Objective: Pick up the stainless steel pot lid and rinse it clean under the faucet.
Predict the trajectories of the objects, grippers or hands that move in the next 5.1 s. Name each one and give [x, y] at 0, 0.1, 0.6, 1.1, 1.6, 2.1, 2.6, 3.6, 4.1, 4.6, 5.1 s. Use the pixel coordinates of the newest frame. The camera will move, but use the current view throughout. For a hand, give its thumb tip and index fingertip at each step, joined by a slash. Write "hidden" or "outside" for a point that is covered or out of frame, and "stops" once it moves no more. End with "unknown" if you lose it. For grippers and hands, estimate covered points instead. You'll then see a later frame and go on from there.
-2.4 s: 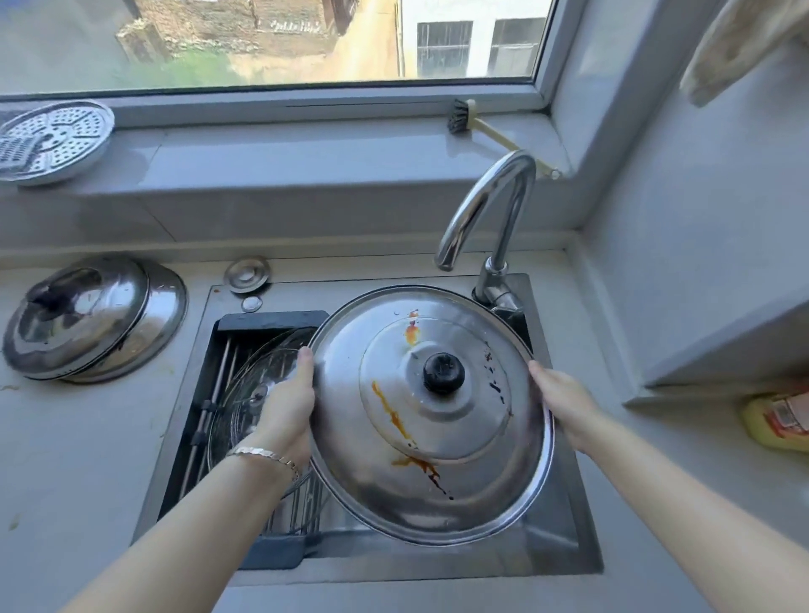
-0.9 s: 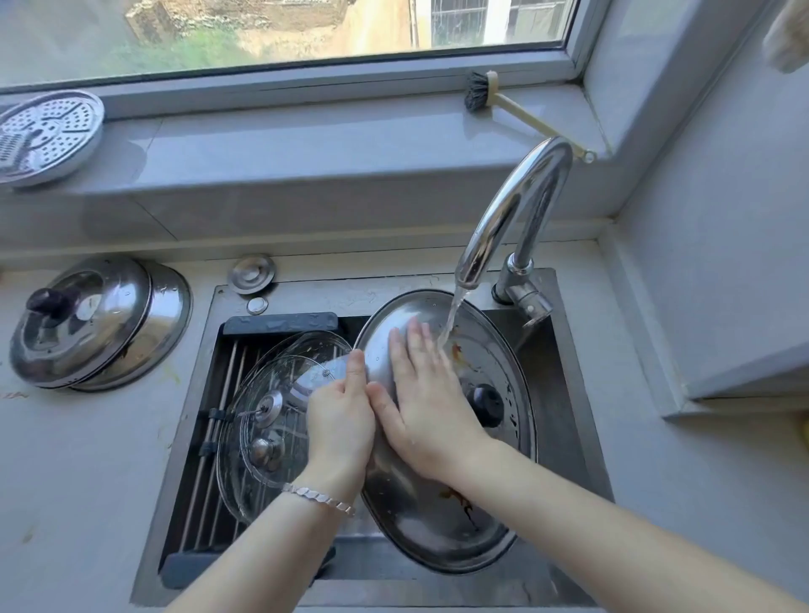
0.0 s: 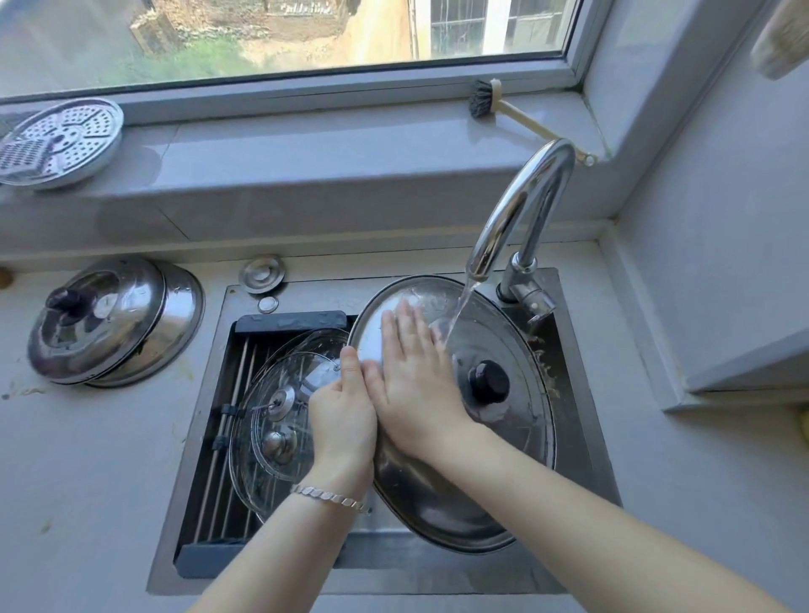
large stainless steel pot lid with black knob: [453, 411] [454, 413] [447, 398] [404, 333] [387, 349] [400, 353] [437, 418] [430, 393] [422, 401] [387, 387] [406, 398]
left hand: [349, 342]/[382, 394] [347, 339]/[374, 394] [337, 335]/[366, 385] [280, 325]/[327, 353] [268, 355]/[323, 377] [276, 361]/[335, 385] [292, 376]/[336, 409] [330, 330]/[356, 391] [308, 344]/[343, 387] [262, 334]/[298, 378] [295, 338]/[331, 379]
right hand: [370, 351]/[397, 301] [384, 329]/[415, 286] [371, 347]/[383, 300] [376, 404]/[422, 341] [422, 364]/[483, 351] [425, 369]/[477, 339] [440, 305]/[436, 278] [421, 300]/[437, 270] [442, 402]/[439, 371] [427, 340]/[446, 352] [460, 333]/[460, 367]

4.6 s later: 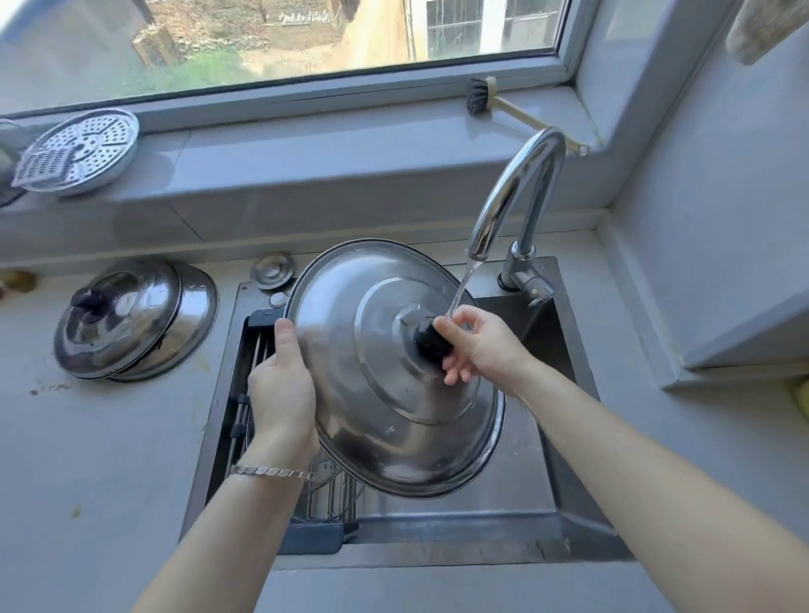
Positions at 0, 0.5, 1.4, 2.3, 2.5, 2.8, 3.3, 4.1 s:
large stainless steel pot lid with black knob: [396, 364] [413, 375] [500, 449] [420, 366] [419, 348] [419, 349] [412, 344] [460, 393]
left hand: [279, 315]/[313, 356] [310, 318]/[343, 357] [483, 422]/[488, 398] [338, 353]/[348, 362] [338, 341]/[349, 348] [339, 347]/[343, 353] [333, 347]/[340, 353] [365, 375]/[378, 379]
right hand: [431, 321]/[450, 331] [462, 315]/[464, 346] [489, 363]/[445, 377] [440, 388]/[460, 331] [384, 426]/[395, 349] [391, 405]/[424, 343] [399, 402]/[426, 340] [362, 384]/[357, 325]

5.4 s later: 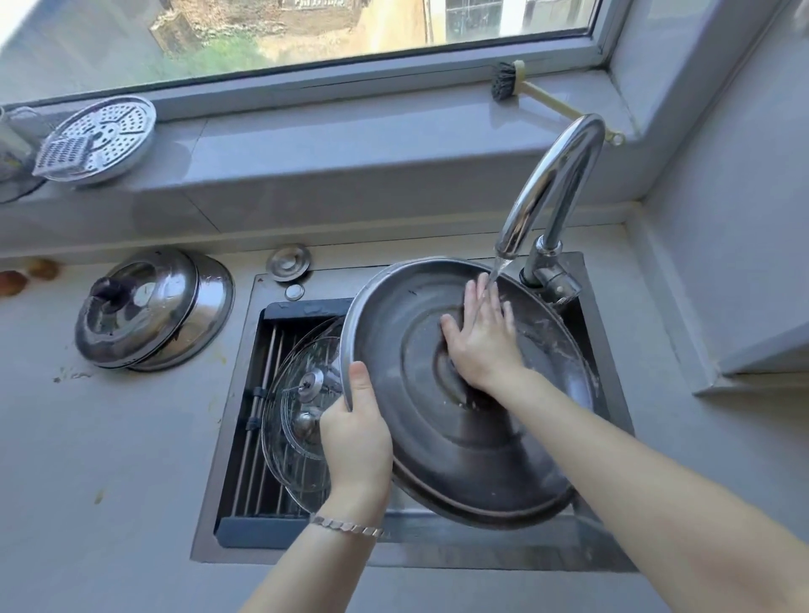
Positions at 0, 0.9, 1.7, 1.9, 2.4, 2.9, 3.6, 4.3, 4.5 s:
large stainless steel pot lid with black knob: [469, 389] [442, 386] [486, 374] [466, 360] [466, 403] [570, 387] [426, 383] [429, 334] [418, 340]
left hand: [355, 357]/[387, 406] [342, 336]/[348, 327] [366, 401]/[383, 403] [352, 372]/[357, 380] [387, 349]/[386, 351] [447, 340]/[448, 354] [287, 294]/[310, 341] [281, 326]/[307, 345] [277, 315]/[312, 337]
right hand: [445, 315]/[474, 279] [525, 386]/[508, 393] [584, 315]/[591, 294] [578, 329]/[583, 309] [514, 397]/[521, 409] [592, 327]/[593, 333] [523, 385]/[496, 400] [571, 304]/[560, 310] [548, 298]/[552, 297]

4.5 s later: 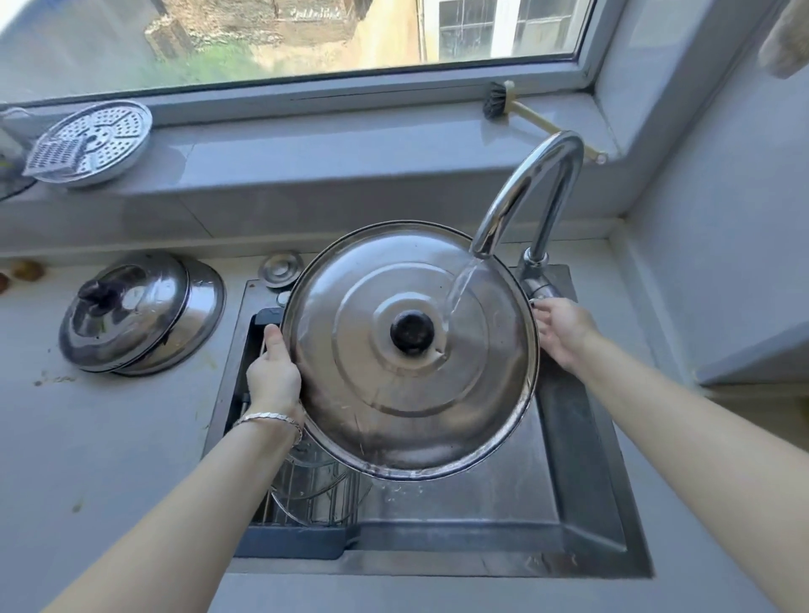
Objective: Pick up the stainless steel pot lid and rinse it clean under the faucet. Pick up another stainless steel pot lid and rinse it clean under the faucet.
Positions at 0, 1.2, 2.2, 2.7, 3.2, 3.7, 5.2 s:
large stainless steel pot lid with black knob: [410, 348] [426, 434] [317, 367] [322, 395] stops
domed steel pot lid with glass center and dark purple knob: [124, 311] [124, 311] [124, 311] [124, 311] [124, 311] [123, 311] [524, 401]
left hand: [270, 320]/[304, 343] [426, 312]/[400, 373] [190, 413]/[191, 422] [180, 419]/[186, 412] [187, 406]/[199, 401] [83, 338]/[101, 364] [420, 386]/[389, 358]
right hand: [535, 309]/[538, 307] [511, 416]/[501, 409] [305, 320]/[319, 316] [269, 375]/[291, 371] [270, 392]/[291, 366] [228, 320]/[236, 320] [542, 345]/[483, 329]

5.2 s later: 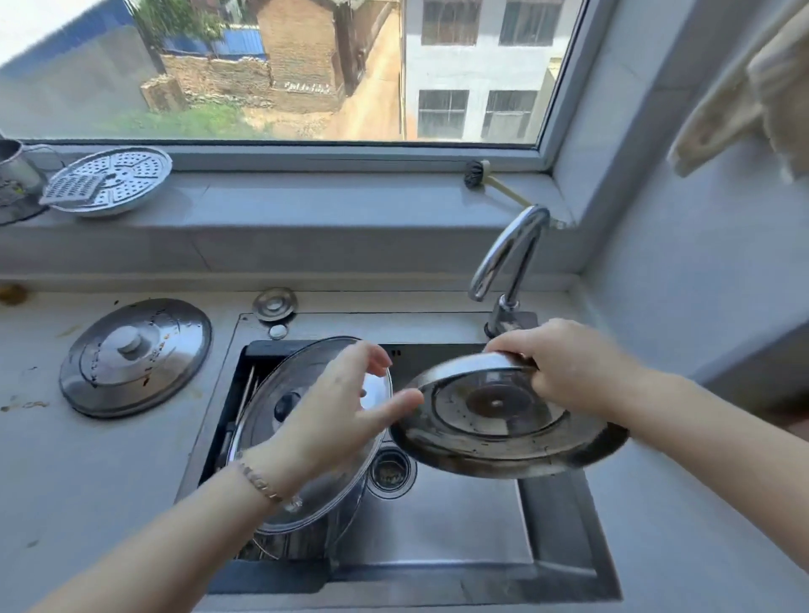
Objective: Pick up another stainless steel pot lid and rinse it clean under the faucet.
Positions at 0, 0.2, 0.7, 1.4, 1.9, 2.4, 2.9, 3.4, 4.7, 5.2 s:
domed steel pot lid with glass center and dark purple knob: [506, 417] [525, 447] [442, 402] [446, 382] [453, 381] [464, 385] [444, 378] [468, 403] [448, 374] [442, 388]
left hand: [424, 390]/[394, 372] [476, 412]/[473, 399] [394, 355]/[392, 390] [387, 339]/[382, 371] [405, 332]/[394, 374] [393, 348]/[396, 383] [371, 343]/[379, 379] [386, 359]/[389, 394] [389, 339]/[392, 380] [414, 329]/[415, 331]
right hand: [521, 362]/[473, 349] [542, 381]/[488, 383] [510, 348]/[513, 364] [512, 353]/[509, 346] [516, 353]/[511, 346] [405, 395]/[411, 347] [423, 372]/[440, 334] [409, 395]/[416, 353] [453, 359]/[480, 335] [470, 433]/[460, 440]

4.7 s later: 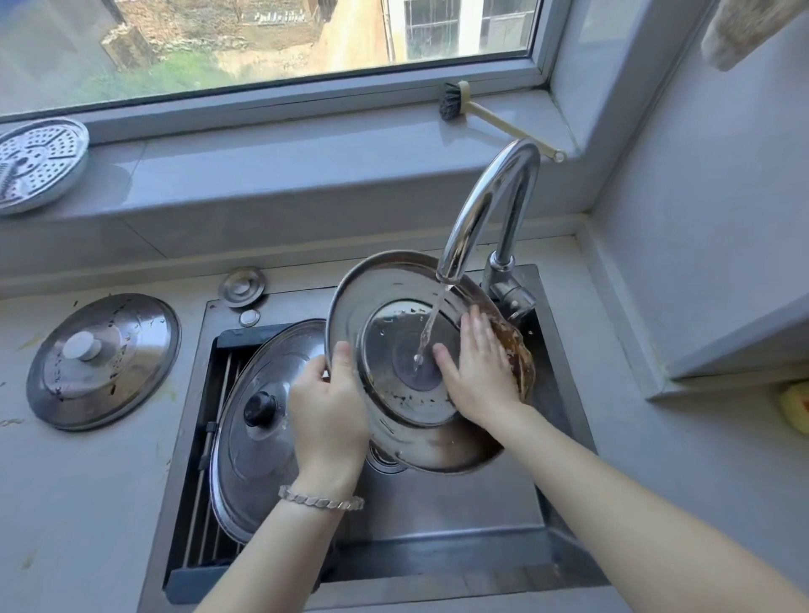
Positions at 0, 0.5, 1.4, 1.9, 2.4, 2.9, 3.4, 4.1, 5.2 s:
domed steel pot lid with glass center and dark purple knob: [427, 360] [417, 385] [432, 381] [433, 349] [382, 338] [384, 334] [488, 454] [483, 451] [432, 394]
left hand: [340, 339]/[344, 392] [370, 322]/[373, 323] [342, 361]/[359, 382] [343, 340]/[347, 330] [284, 328]/[283, 306] [279, 324]/[285, 304] [418, 428]/[415, 424] [459, 410]/[450, 442] [347, 344]/[395, 361]
right hand: [433, 341]/[465, 306] [457, 425]/[448, 430] [344, 430]/[338, 362] [340, 382]/[327, 324] [430, 429]/[425, 380] [407, 479]/[401, 426] [470, 497]/[453, 451] [487, 411]/[452, 388] [356, 354]/[382, 299]

